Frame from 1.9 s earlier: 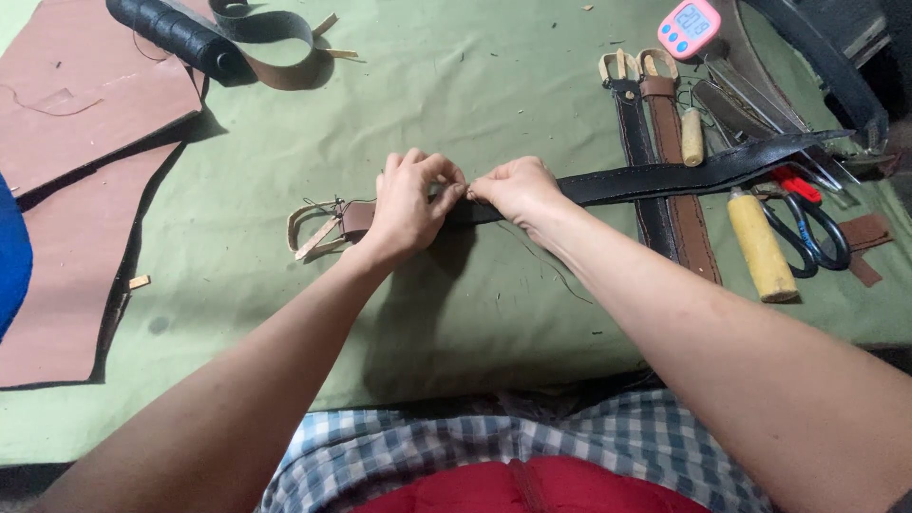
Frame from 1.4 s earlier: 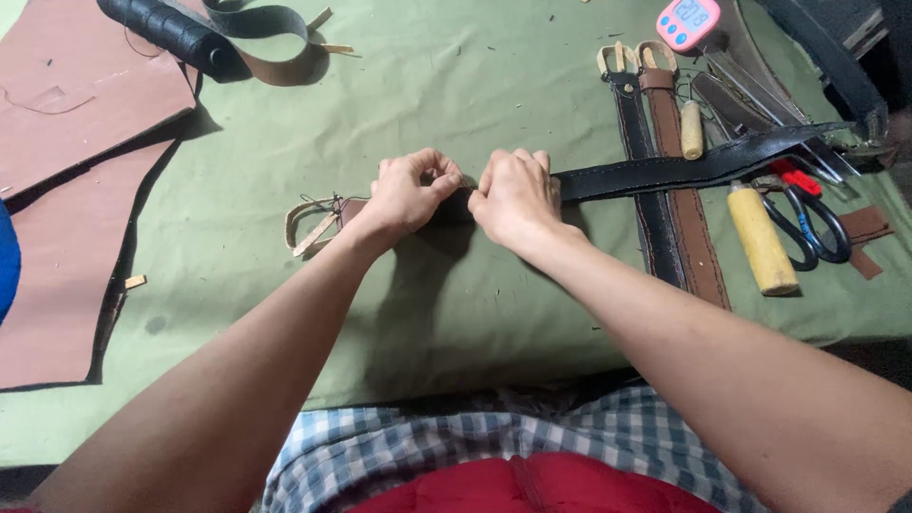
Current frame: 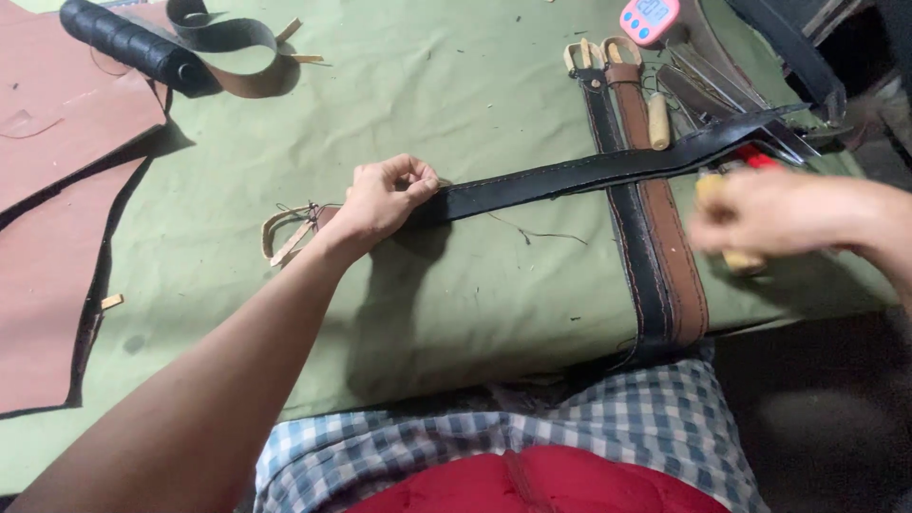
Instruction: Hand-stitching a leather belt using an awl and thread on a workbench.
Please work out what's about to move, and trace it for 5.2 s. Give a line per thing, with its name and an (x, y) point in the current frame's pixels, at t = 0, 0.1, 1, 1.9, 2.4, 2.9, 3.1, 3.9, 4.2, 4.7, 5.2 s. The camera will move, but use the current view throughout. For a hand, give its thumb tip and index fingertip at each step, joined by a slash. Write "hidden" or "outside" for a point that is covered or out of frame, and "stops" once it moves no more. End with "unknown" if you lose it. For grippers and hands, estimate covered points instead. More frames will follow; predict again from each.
black leather belt with buckle: (553, 180) (556, 179) (549, 176) (550, 175) (548, 177) (551, 169) (576, 162) (548, 174) stops
brown stitching thread: (513, 227) (515, 226) (448, 182) (447, 189) (443, 189) (454, 216) (474, 262) stops
left hand: (435, 180)/(430, 191) (436, 183)/(431, 189) (426, 185)/(436, 190) (401, 187)/(386, 193) (420, 177)/(419, 167) (434, 191)/(427, 189) (429, 192)/(428, 187) (399, 185)/(401, 183) (389, 194)/(391, 191) (437, 186)/(433, 179) (431, 194)/(430, 192)
right hand: (693, 239)/(721, 247) (602, 175)/(597, 180) (458, 192)/(450, 186) (454, 183)/(452, 177) (454, 184)/(452, 177) (468, 212)/(462, 222) (475, 167)/(470, 181) (455, 185)/(451, 182) (455, 184)/(453, 183) (462, 182)/(460, 172) (454, 195)/(457, 192)

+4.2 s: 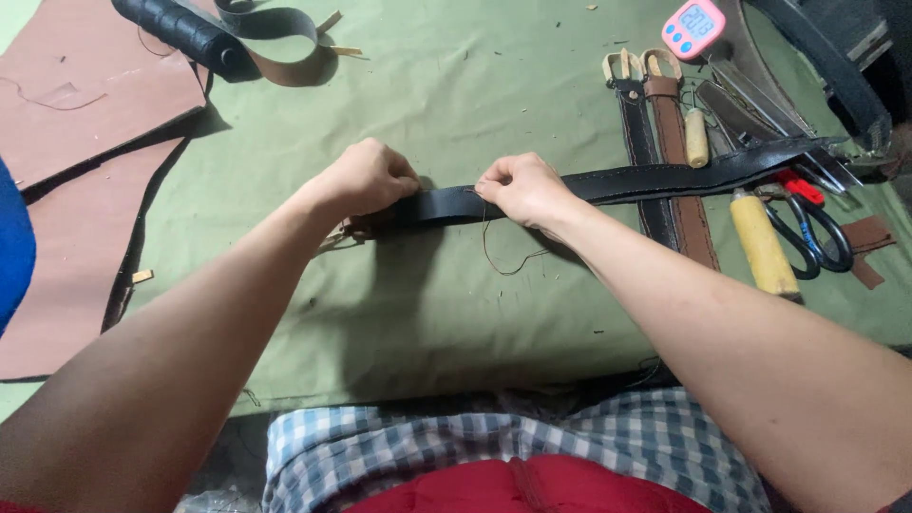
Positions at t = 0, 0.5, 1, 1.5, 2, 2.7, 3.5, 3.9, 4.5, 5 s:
black leather belt with buckle: (576, 187) (580, 186) (574, 186) (576, 187) (572, 188) (572, 188) (601, 183) (567, 187) stops
small wooden-handled awl: (695, 137) (695, 137) (695, 137) (695, 137) (695, 137) (695, 137) (695, 137) (709, 132) (730, 124) (498, 242)
brown stitching thread: (493, 265) (495, 265) (493, 264) (498, 264) (542, 255) (536, 253) (530, 250) (530, 250) (530, 250) hidden
left hand: (416, 194)/(417, 191) (465, 190)/(461, 183) (458, 197)/(456, 195) (454, 195)/(454, 192) (453, 194)/(455, 196) (456, 188)/(451, 192) (444, 201)/(441, 202) stops
right hand: (483, 189)/(480, 188) (490, 188)/(489, 177) (481, 200)/(484, 197) (494, 214)/(491, 223) (617, 293)/(650, 304) (510, 233)/(480, 199) (526, 194)/(519, 183) (645, 106)/(630, 104) (731, 131)/(717, 100) (481, 212)/(479, 202)

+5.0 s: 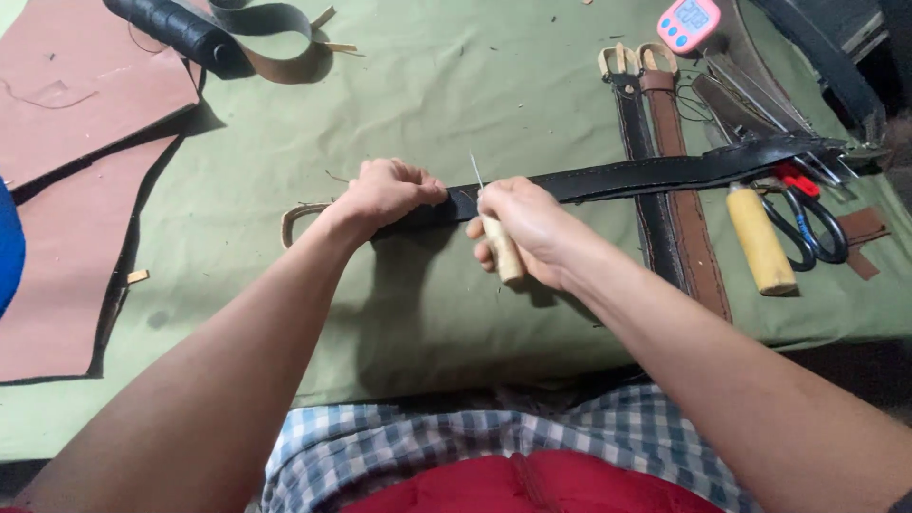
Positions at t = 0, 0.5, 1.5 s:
small wooden-handled awl: (497, 238) (484, 251) (485, 249)
right hand: (480, 208)/(477, 199) (459, 215)/(467, 184) (464, 210)/(472, 181)

